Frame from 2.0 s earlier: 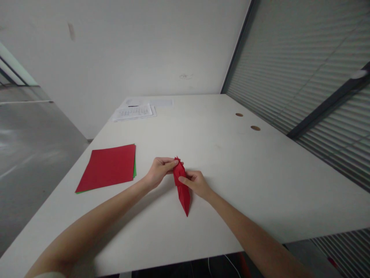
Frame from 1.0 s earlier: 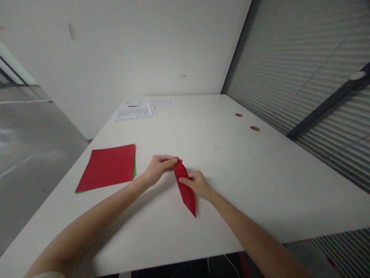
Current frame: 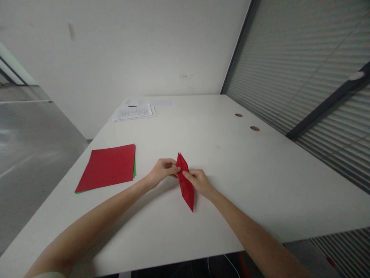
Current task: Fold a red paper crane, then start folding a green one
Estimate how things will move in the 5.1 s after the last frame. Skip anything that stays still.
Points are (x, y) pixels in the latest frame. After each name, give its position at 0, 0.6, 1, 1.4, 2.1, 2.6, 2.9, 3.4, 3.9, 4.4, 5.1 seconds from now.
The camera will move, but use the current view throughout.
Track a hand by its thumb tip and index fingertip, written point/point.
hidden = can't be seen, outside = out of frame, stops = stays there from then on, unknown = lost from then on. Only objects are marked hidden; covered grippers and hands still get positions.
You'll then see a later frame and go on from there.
folded red origami paper: (186, 182) (184, 193) (187, 186) (184, 179) (187, 175) (178, 168) (179, 170) (183, 172) (184, 175) (184, 161) (182, 160)
left hand: (183, 168)/(181, 170) (180, 161)/(185, 169) (181, 163)/(186, 167) (184, 171)/(180, 179) (184, 171)/(179, 168) (179, 162)/(181, 166) (179, 164)/(176, 152) (181, 173)/(181, 165) (182, 175)/(183, 170) (183, 172)/(184, 171) (184, 170)/(178, 153)
right hand: (182, 172)/(186, 183) (181, 173)/(189, 184) (186, 168)/(188, 179) (186, 167)/(192, 179) (186, 168)/(194, 179) (186, 176)/(177, 172) (184, 175)/(179, 169) (188, 171)/(185, 168) (188, 172)/(185, 170) (189, 172)/(185, 171) (185, 168)/(185, 164)

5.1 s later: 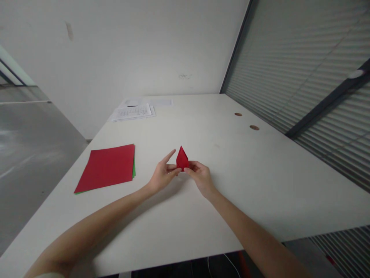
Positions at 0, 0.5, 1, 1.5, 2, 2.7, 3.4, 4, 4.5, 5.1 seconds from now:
folded red origami paper: (182, 160) (181, 161) (183, 166) (183, 166) (181, 167) (184, 166) (181, 169) (181, 167) (181, 167) (180, 176)
left hand: (184, 169)/(178, 152) (183, 167)/(184, 171) (187, 175)/(188, 177) (187, 177)/(189, 181) (190, 179)/(186, 188) (185, 171)/(190, 186) (188, 180)/(187, 189) (183, 172)/(187, 184) (187, 178)/(185, 185) (180, 169)/(178, 181)
right hand: (185, 168)/(185, 163) (183, 170)/(185, 171) (185, 168)/(189, 173) (184, 168)/(189, 173) (183, 169)/(189, 175) (186, 168)/(190, 174) (185, 167)/(189, 174) (184, 166)/(188, 174) (183, 169)/(187, 176) (180, 177)/(188, 181)

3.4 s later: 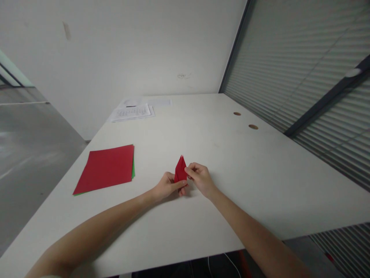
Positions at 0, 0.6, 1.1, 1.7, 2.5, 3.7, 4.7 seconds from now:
folded red origami paper: (181, 169) (181, 167) (180, 168) (180, 177) stops
left hand: (188, 181)/(186, 190) (183, 172)/(187, 185) (187, 178)/(185, 185) (179, 169)/(178, 182) (171, 162)/(178, 175) (174, 165)/(180, 166) (165, 154)/(172, 158)
right hand: (185, 168)/(189, 174) (184, 167)/(188, 174) (183, 170)/(187, 176) (180, 177)/(188, 182) (180, 180)/(187, 187) (178, 180)/(185, 189) (179, 180)/(185, 191)

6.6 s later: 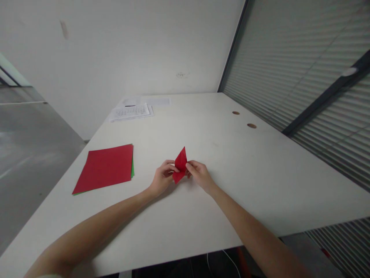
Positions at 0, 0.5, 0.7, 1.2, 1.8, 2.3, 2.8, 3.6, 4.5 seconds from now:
left hand: (181, 175)/(178, 173) (182, 175)/(180, 169) (181, 172)/(174, 159) (179, 167)/(181, 170) (179, 168)/(180, 173) (181, 169)/(180, 172) (180, 169)/(180, 171) (180, 170)/(179, 169) (179, 169)/(175, 157)

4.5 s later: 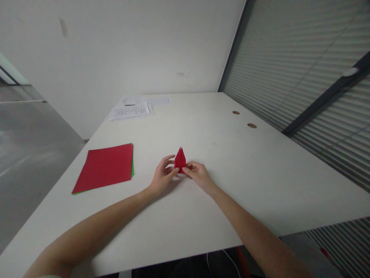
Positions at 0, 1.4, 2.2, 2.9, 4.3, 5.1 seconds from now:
left hand: (179, 169)/(175, 156) (176, 168)/(171, 159) (178, 168)/(177, 163) (177, 167)/(177, 167) (179, 168)/(179, 167) (176, 165)/(179, 164)

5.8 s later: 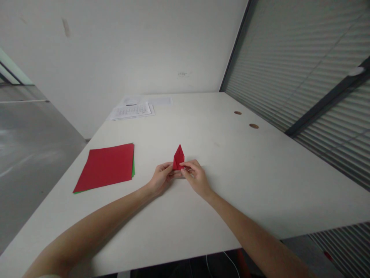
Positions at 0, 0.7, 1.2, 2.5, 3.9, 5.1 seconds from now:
left hand: (176, 164)/(180, 165) (178, 166)/(181, 166) (178, 165)/(181, 166) (180, 169)/(183, 169) (181, 172)/(173, 158) (181, 173)/(181, 168)
right hand: (182, 169)/(179, 165) (183, 168)/(186, 156) (186, 170)/(185, 167) (181, 169)/(182, 167) (182, 170)/(186, 163) (183, 169)/(187, 158)

